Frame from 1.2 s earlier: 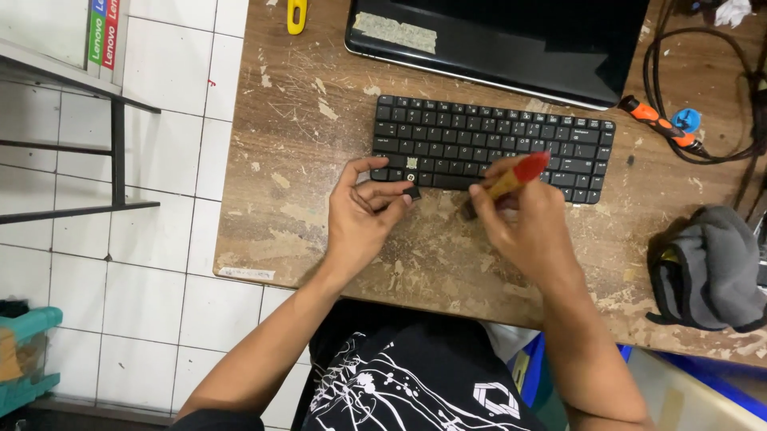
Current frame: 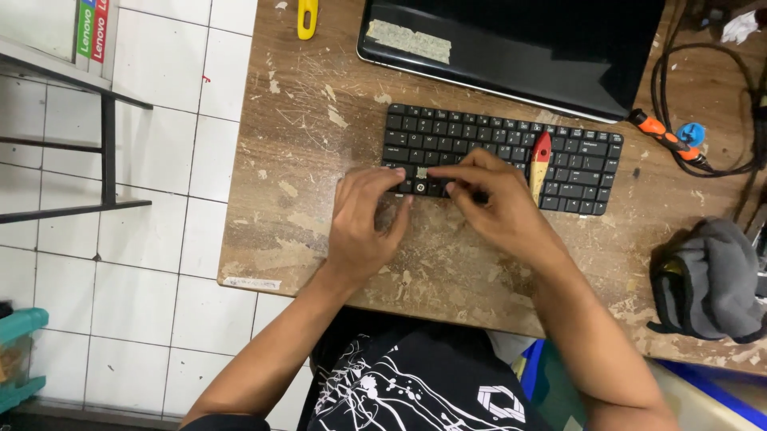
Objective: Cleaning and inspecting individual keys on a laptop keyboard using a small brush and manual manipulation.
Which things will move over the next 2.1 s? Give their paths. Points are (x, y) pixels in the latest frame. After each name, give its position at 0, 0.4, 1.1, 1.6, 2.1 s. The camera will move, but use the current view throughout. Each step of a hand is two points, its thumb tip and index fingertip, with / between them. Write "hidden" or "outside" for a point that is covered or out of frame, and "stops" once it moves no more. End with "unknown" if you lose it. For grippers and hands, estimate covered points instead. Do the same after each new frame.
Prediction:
left hand: (407, 194)/(405, 175) (412, 198)/(412, 171) (414, 200)/(422, 173) stops
right hand: (450, 192)/(432, 175) (452, 178)/(454, 168) (449, 170)/(439, 159) (448, 183)/(448, 175) (442, 176)/(442, 179)

